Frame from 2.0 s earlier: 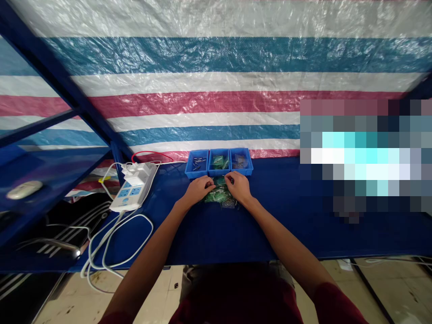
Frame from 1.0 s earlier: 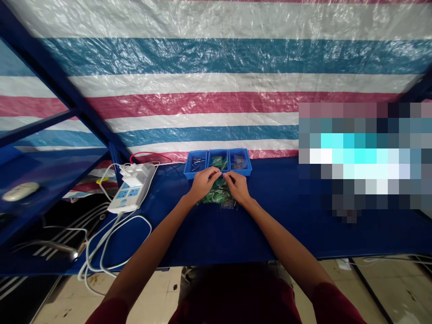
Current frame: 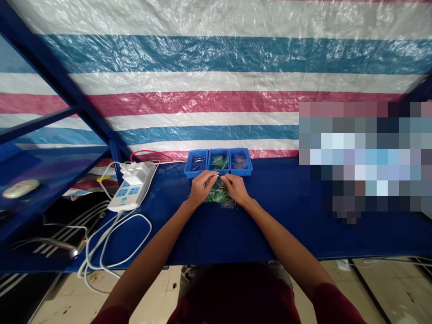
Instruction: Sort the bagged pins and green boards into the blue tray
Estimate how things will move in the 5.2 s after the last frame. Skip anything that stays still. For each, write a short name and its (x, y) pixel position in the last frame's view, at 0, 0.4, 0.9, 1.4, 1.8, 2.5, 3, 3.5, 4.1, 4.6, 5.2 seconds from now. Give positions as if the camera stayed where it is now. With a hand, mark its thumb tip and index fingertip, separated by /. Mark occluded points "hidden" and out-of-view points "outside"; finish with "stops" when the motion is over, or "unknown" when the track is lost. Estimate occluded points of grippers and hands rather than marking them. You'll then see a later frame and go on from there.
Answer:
left hand: (216, 177)/(218, 176) (218, 179)/(217, 179) (214, 175)/(208, 190) (216, 176)/(219, 176) (218, 177)/(219, 179) (215, 175)/(215, 170) (216, 176)/(215, 179) (212, 173)/(211, 184) (214, 174)/(217, 173) (217, 177)/(213, 176) (216, 176)/(216, 178)
right hand: (221, 177)/(223, 187) (222, 176)/(226, 188) (219, 178)/(221, 188) (220, 178)/(225, 189) (225, 174)/(227, 187) (218, 180)/(218, 183) (224, 175)/(222, 180) (221, 177)/(220, 183) (224, 175)/(224, 183) (218, 180)/(216, 183) (222, 175)/(221, 181)

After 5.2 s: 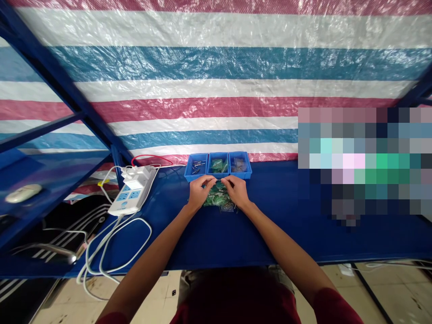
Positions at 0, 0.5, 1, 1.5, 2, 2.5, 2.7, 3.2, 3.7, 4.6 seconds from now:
small dark pin strip: (219, 179) (197, 163) hidden hidden hidden hidden hidden hidden hidden hidden
left hand: (216, 180)/(216, 182) (197, 165)/(195, 163) (213, 179)/(210, 188) (212, 181)/(215, 181) (212, 182)/(215, 181) (211, 181)/(215, 179) (211, 180)/(214, 177) (216, 184)/(217, 186) stops
right hand: (222, 179)/(221, 185) (224, 178)/(223, 183) (217, 193)/(221, 190) (219, 197)/(219, 198) (219, 198)/(219, 197) (220, 188)/(220, 188) (220, 185)/(220, 186) (220, 185)/(219, 186) (222, 181)/(220, 185) (221, 181)/(222, 185)

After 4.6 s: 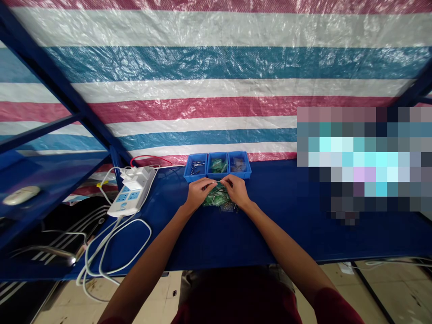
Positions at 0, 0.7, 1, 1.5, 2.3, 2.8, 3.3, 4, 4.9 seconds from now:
left hand: (217, 184)/(217, 185) (216, 183)/(217, 183) (212, 179)/(217, 178) (210, 180)/(214, 181) (213, 179)/(214, 181) (215, 181)/(214, 182) (210, 177)/(211, 176) (210, 180)/(213, 180) (216, 189)/(217, 187)
right hand: (221, 181)/(221, 185) (223, 178)/(222, 183) (224, 178)/(222, 183) (223, 178)/(222, 183) (219, 182)/(220, 189) (218, 183)/(217, 186) (221, 180)/(222, 190) (218, 192)/(220, 190) (221, 187)/(221, 189)

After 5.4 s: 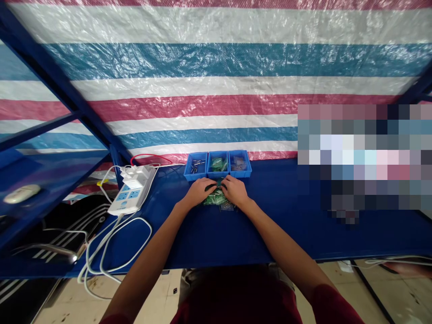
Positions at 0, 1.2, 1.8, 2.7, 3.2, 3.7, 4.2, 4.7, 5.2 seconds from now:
left hand: (215, 187)/(217, 185) (214, 179)/(209, 171) (217, 181)/(215, 184) (216, 179)/(213, 177) (218, 183)/(216, 184) (213, 177)/(215, 179) (213, 178)/(210, 176) (217, 181)/(214, 177) (216, 180)/(206, 188)
right hand: (222, 186)/(221, 187) (222, 184)/(215, 176) (223, 177)/(221, 183) (226, 178)/(221, 172) (222, 179)/(223, 175) (227, 179)/(220, 179) (224, 181)/(215, 176) (224, 179)/(219, 175) (222, 180)/(225, 186)

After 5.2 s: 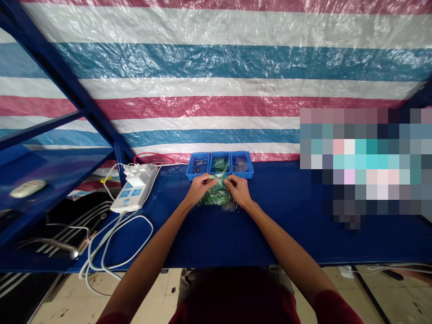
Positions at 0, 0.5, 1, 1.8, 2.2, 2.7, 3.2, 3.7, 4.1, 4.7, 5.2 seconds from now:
bagged green board: (221, 180) (215, 159) (218, 163) stops
left hand: (218, 180)/(208, 187) (212, 157)/(211, 156) (214, 178)/(215, 181) (215, 183)/(216, 185) (215, 177)/(216, 179) (215, 180)/(216, 181) (215, 181)/(216, 182) (216, 182)/(218, 180) (219, 184)/(218, 188) (217, 182)/(217, 183) (215, 181)/(215, 189)
right hand: (224, 180)/(227, 187) (230, 174)/(227, 179) (225, 189)/(228, 190) (223, 190)/(228, 191) (226, 187)/(228, 189) (227, 183)/(227, 183) (227, 183)/(223, 184) (227, 176)/(228, 186) (225, 177)/(225, 190) (223, 180)/(222, 186) (222, 180)/(219, 183)

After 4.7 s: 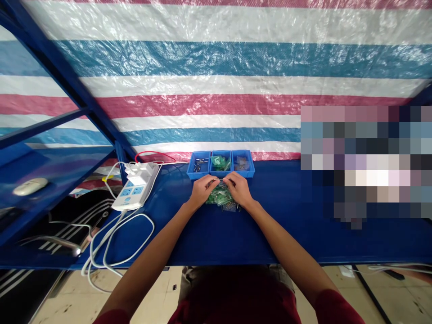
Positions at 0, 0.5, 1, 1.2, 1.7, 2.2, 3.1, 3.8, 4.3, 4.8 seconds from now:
left hand: (218, 181)/(218, 182) (216, 179)/(216, 188) (218, 180)/(220, 180) (216, 177)/(220, 178) (217, 179)/(219, 180) (219, 180)/(218, 183) (219, 180)/(219, 180) (209, 173)/(213, 176) (212, 174)/(216, 179) (220, 181)/(219, 183)

